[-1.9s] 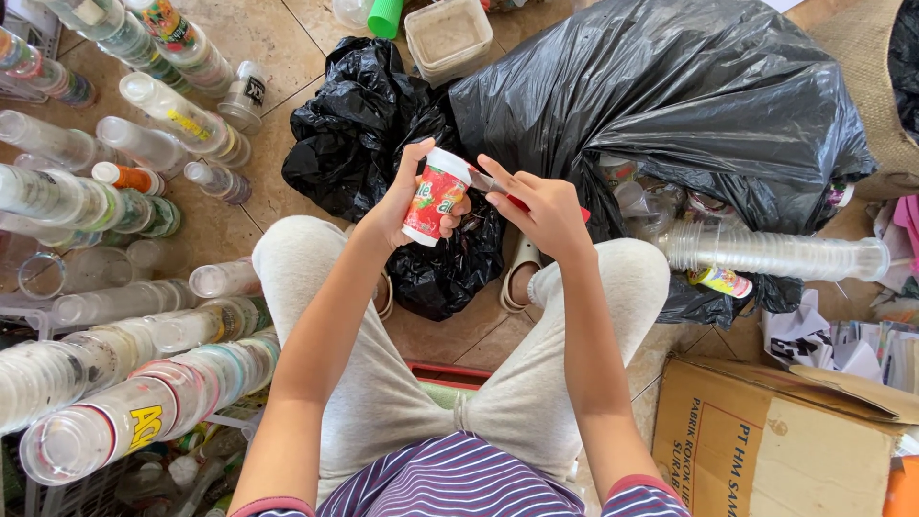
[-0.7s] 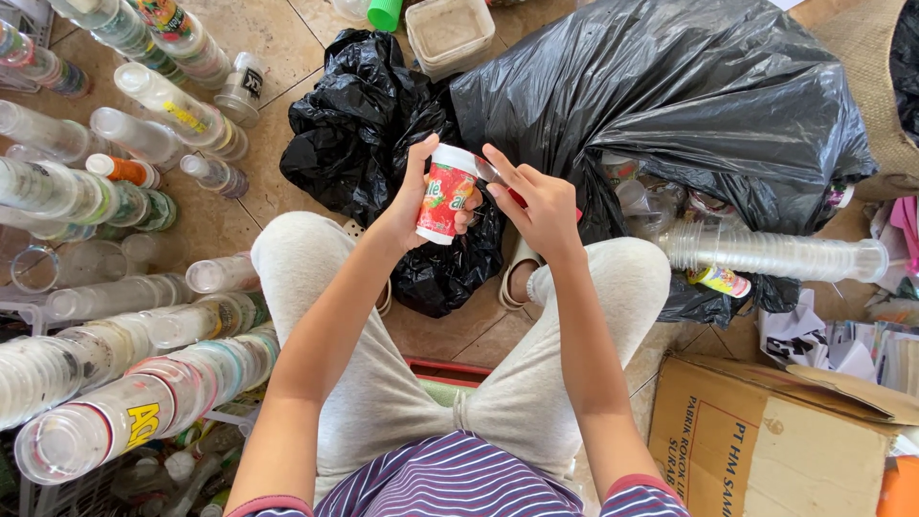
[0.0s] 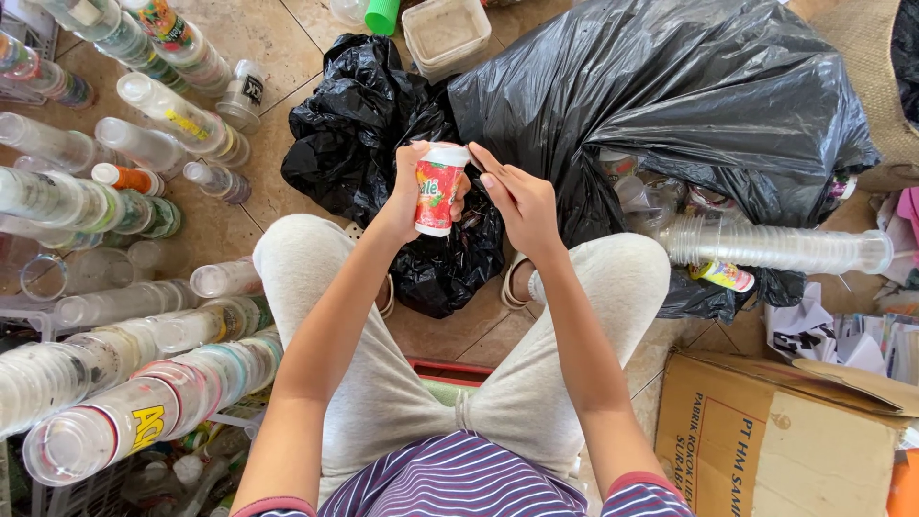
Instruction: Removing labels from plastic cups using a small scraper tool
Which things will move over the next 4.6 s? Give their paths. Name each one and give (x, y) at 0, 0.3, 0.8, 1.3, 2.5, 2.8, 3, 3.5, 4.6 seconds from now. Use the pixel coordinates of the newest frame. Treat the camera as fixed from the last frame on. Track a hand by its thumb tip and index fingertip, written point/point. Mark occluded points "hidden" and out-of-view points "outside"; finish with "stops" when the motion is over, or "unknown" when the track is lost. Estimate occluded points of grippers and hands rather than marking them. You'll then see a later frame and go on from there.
red-labeled plastic cup: (439, 188) (441, 197) (414, 165) (425, 157) (460, 193) (451, 176) (466, 194) (433, 161) (451, 180)
red utility knife: (503, 184) (525, 177) (496, 180) (490, 166) (515, 193) (504, 203) (509, 191) (495, 198) (495, 201)
left hand: (416, 136)/(465, 161) (433, 177)/(462, 171) (420, 185)/(420, 130) (461, 192)/(411, 118) (481, 219)/(453, 157) (469, 203)/(438, 151) (479, 227)/(464, 162) (461, 182)/(437, 132) (467, 206)/(459, 155)
right hand: (489, 176)/(472, 145) (525, 143)/(517, 115) (466, 152)/(464, 149) (504, 135)/(462, 129) (522, 158)/(511, 203) (512, 167)/(503, 216) (519, 153)/(512, 203) (509, 162)/(495, 212) (511, 161)/(493, 211)

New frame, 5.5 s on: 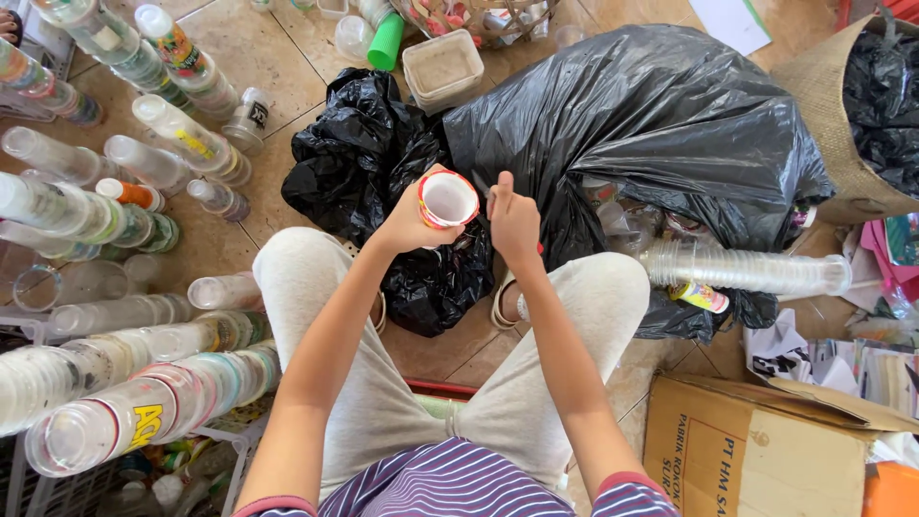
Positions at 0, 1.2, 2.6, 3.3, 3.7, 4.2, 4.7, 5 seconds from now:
red-labeled plastic cup: (448, 201) (447, 262) (460, 199) (455, 180) (450, 177) (450, 173) (330, 208) (261, 245)
red utility knife: (511, 223) (506, 232) (519, 202) (492, 227) (499, 252) (503, 224) (417, 217) (334, 218)
left hand: (460, 232)/(458, 186) (448, 271)/(473, 279) (470, 222)/(471, 180) (452, 178)/(453, 151) (455, 181)/(450, 149) (454, 204)/(440, 148) (355, 224)/(314, 198) (287, 258)/(244, 237)
right hand: (509, 177)/(499, 224) (500, 208)/(509, 246) (482, 192)/(490, 173) (486, 192)/(469, 176) (493, 186)/(470, 178) (486, 190)/(487, 171) (387, 218)/(393, 205) (301, 228)/(305, 219)

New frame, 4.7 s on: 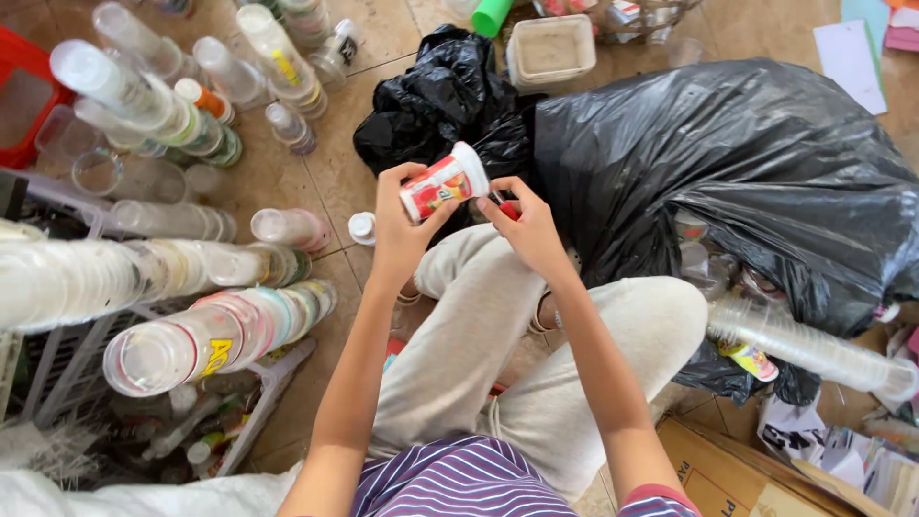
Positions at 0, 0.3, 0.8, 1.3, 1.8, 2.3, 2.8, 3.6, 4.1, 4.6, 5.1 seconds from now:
red-labeled plastic cup: (444, 182) (355, 200) (342, 207) (346, 219) (353, 224) (353, 224) hidden hidden hidden hidden hidden
red utility knife: (511, 210) (426, 189) (377, 211) (371, 220) (390, 173) (595, 177) (564, 190) (586, 263) (587, 262) (598, 256) (592, 210)
purple-labeled plastic cup: hidden hidden hidden hidden hidden hidden hidden hidden hidden (744, 281) (634, 221)
left hand: (458, 204)/(422, 167) (373, 217)/(338, 187) (354, 217)/(337, 194) (360, 232)/(346, 207) (367, 238)/(331, 188) (602, 160)/(606, 184) (572, 204)/(562, 208) (568, 270)/(576, 251) (566, 266)/(574, 248) (576, 261)/(581, 244) (597, 232)/(598, 215)
right hand: (482, 203)/(489, 191) (392, 191)/(396, 183) (348, 198)/(354, 194) (359, 221)/(362, 213) (359, 165)/(376, 150) (614, 131)/(627, 109) (670, 292)/(674, 283) (713, 294)/(721, 296) (709, 292)/(714, 291) (769, 279)/(761, 274) (664, 241)/(672, 234)

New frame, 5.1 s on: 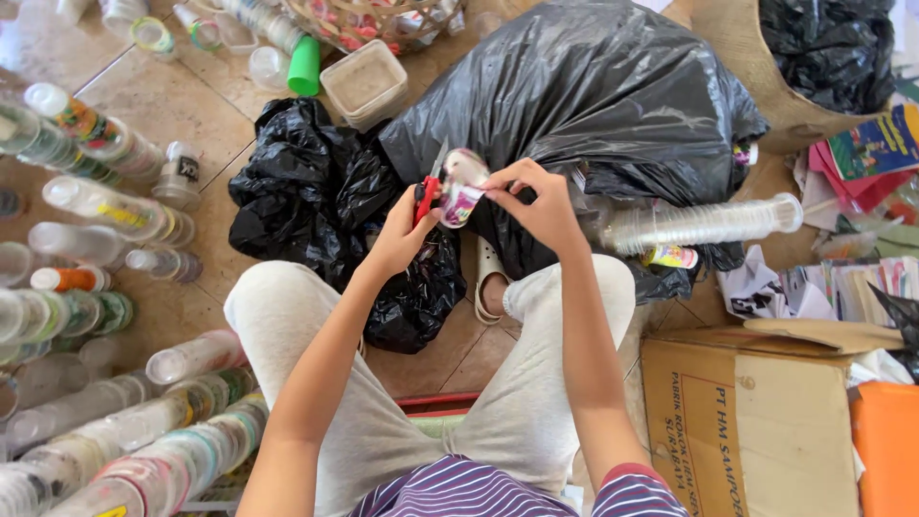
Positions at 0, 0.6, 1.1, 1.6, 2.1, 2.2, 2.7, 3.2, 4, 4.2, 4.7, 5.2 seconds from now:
red utility knife: (428, 195) (346, 223) (356, 228) (371, 225) (402, 209) (412, 207) (513, 193) (529, 167) (561, 166) (565, 154) (424, 164) (359, 296)
purple-labeled plastic cup: (462, 188) (338, 233) (343, 242) (371, 234) (577, 180) (608, 192) (633, 230) stops
purple-labeled plastic cup: hidden hidden hidden hidden hidden hidden hidden hidden hidden hidden (521, 191) (421, 274)
large black garbage bag: (582, 122) (582, 122) (582, 122) (582, 122) (582, 122) (582, 122) (564, 144) (566, 139) (611, 127) (616, 118) (581, 164) (581, 164)
left hand: (441, 212)/(437, 197) (409, 246)/(370, 229) (412, 245)/(378, 233) (417, 249)/(388, 230) (431, 224)/(416, 214) (441, 222)/(422, 225) (544, 216)/(517, 200) (544, 179)/(535, 179) (563, 176)/(559, 181) (562, 167)/(558, 169) (485, 210)/(438, 195) (421, 293)/(381, 288)
right hand: (490, 194)/(488, 186) (385, 276)/(387, 174) (397, 271)/(403, 188) (414, 262)/(431, 176) (555, 218)/(572, 162) (597, 224)/(608, 189) (633, 184)/(634, 183) (616, 182)/(642, 179) (597, 172)/(615, 178) (593, 174)/(607, 182) (545, 235)/(544, 189) (428, 274)/(419, 222)

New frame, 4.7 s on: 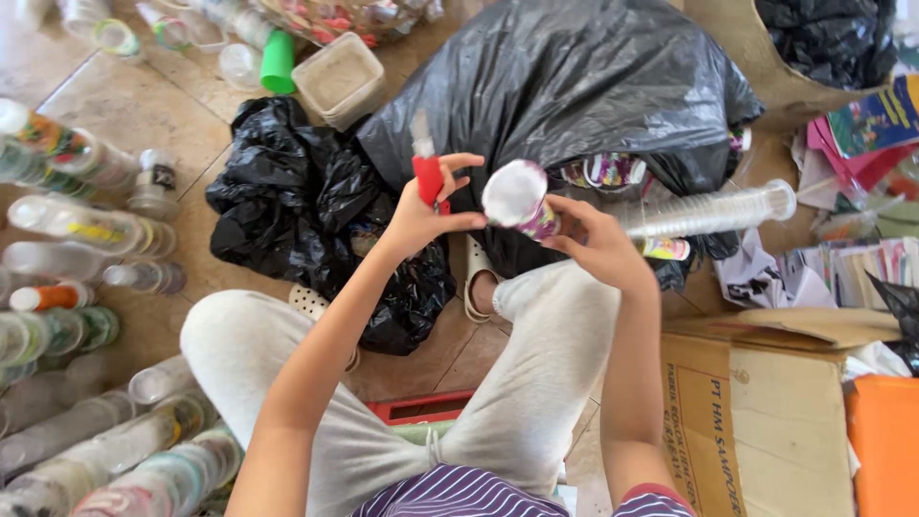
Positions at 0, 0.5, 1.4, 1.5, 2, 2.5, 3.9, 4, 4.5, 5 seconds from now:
red utility knife: (427, 172) (357, 297) (356, 251) (358, 246) (425, 230) (463, 232) (457, 265) (460, 265) (467, 265) (471, 268)
purple-labeled plastic cup: (523, 201) (418, 279) (383, 232) (381, 228) (405, 224) (412, 249) (394, 253) (397, 251) (406, 265) (409, 274)
left hand: (484, 219)/(439, 203) (416, 298)/(378, 291) (407, 246)/(373, 241) (405, 240)/(373, 234) (420, 248)/(388, 234) (428, 263)/(412, 220) (410, 252)/(388, 224) (415, 255)/(394, 220) (421, 272)/(407, 235) (417, 302)/(414, 252)
right hand: (544, 246)/(545, 200) (427, 278)/(420, 228) (406, 258)/(420, 223) (386, 264)/(394, 246) (404, 242)/(409, 229) (428, 247)/(450, 244) (445, 275)/(454, 249) (447, 276)/(456, 249) (450, 276)/(458, 250) (451, 278)/(462, 254)

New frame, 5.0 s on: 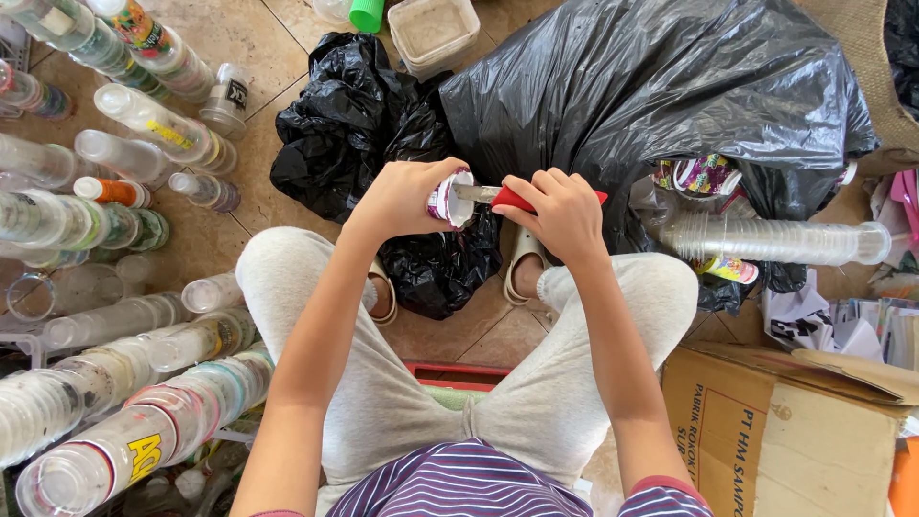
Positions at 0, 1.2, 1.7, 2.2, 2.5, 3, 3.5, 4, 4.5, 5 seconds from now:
red utility knife: (518, 197) (494, 204) (531, 185) (511, 208) (519, 203) (521, 197) (502, 201) (502, 207) (500, 209) (483, 210)
purple-labeled plastic cup: (451, 198) (433, 180) (443, 187) (450, 219) (446, 217) (446, 212) (450, 208) (448, 212) (446, 198) (419, 179)
left hand: (455, 229)/(460, 174) (453, 195)/(433, 146) (475, 218)/(458, 149) (425, 159)/(490, 197) (432, 154)/(478, 206) (440, 150)/(479, 202) (437, 148)/(480, 191) (442, 156)/(477, 195) (449, 178)/(467, 153) (434, 193)/(426, 141)
right hand: (496, 205)/(510, 182) (487, 212)/(480, 180) (543, 181)/(519, 167) (491, 218)/(483, 183) (501, 211)/(488, 181) (502, 207)/(490, 177) (495, 199)/(484, 163) (495, 208)/(478, 164) (493, 210)/(474, 177) (471, 206)/(449, 172)

